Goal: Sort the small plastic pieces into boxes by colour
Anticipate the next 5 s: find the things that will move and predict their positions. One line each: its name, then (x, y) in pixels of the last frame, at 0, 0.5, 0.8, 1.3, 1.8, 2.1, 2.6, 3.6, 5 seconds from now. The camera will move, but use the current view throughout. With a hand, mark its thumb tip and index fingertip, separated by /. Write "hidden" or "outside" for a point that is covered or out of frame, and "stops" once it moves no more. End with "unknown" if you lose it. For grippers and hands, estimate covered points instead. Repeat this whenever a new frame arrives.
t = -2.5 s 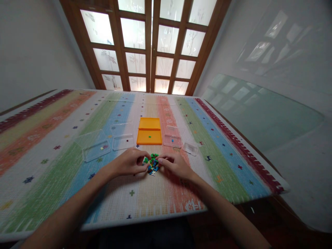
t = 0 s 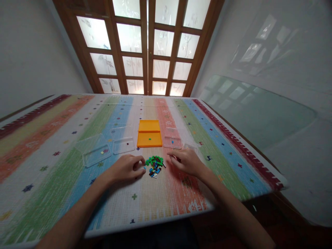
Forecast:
left hand: (143, 170)/(143, 168) (144, 168)/(145, 167) (143, 169)/(143, 170) (143, 169)/(146, 168) (150, 173)/(153, 171) (152, 175)/(153, 178) (152, 175)/(153, 176) (153, 176)/(153, 179) (157, 178)/(153, 178)
right hand: (172, 157)/(168, 157) (167, 159)/(166, 161) (168, 158)/(169, 163) (168, 164)/(168, 167) (167, 165)/(166, 168) (161, 173)/(156, 174) (164, 176)/(162, 180) (164, 176)/(162, 179) (165, 172)/(159, 173)

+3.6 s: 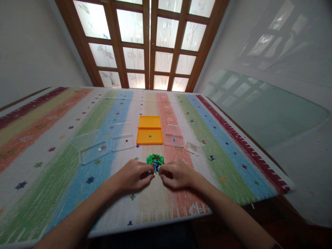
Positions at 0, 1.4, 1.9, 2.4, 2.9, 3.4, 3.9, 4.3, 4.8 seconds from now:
left hand: (152, 176)/(152, 179) (156, 178)/(152, 178) (156, 176)/(155, 175) (157, 176)/(158, 178) (157, 174)/(158, 178) (155, 173)/(161, 174) (153, 171)/(154, 175) stops
right hand: (164, 176)/(161, 178) (165, 171)/(158, 173) (166, 169)/(161, 171) (167, 168)/(162, 170) (167, 167)/(162, 169) stops

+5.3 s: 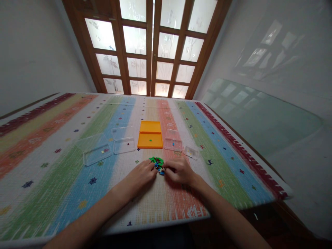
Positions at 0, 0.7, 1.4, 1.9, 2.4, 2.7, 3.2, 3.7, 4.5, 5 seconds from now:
small white plastic pieces: hidden hidden (92, 153) (96, 153) (100, 153) stops
left hand: (153, 172)/(156, 175) (132, 163)/(138, 166) (96, 152)/(99, 155) (106, 153)/(109, 153) (150, 172)/(151, 173) (148, 173)/(148, 175) (147, 172)/(148, 174) (138, 161)/(139, 164) (129, 154)/(132, 154) (148, 176)/(147, 178)

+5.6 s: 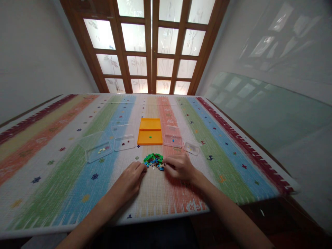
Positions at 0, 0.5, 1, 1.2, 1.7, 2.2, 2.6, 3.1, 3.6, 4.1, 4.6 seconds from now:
left hand: (143, 172)/(147, 175) (140, 170)/(142, 174) (126, 141)/(125, 142) (126, 142)/(126, 143) (126, 142)/(127, 142) (125, 141)/(125, 140) (126, 141)/(126, 141) (126, 141)/(125, 141) (141, 158)/(142, 158) (148, 171)/(147, 172) (148, 167)/(147, 170)

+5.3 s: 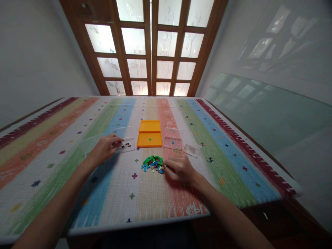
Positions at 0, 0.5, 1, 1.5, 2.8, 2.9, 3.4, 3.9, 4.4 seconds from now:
left hand: (121, 143)/(124, 144) (122, 144)/(123, 144) (121, 144)/(125, 146) (121, 145)/(124, 147) (123, 144)/(124, 144) (123, 144)/(124, 144) (120, 144)/(123, 144) (142, 158)/(145, 157) (146, 162)/(151, 161)

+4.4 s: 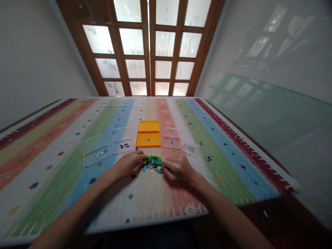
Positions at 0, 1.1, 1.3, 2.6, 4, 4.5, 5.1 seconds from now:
small green plastic pieces: (147, 159) (151, 136) (154, 136) (151, 136) stops
left hand: (145, 162)/(149, 161) (150, 138)/(152, 140) (155, 137)/(153, 140) (150, 135)/(152, 136) (142, 139)/(144, 141) (142, 138)/(145, 139) (155, 155)/(156, 157)

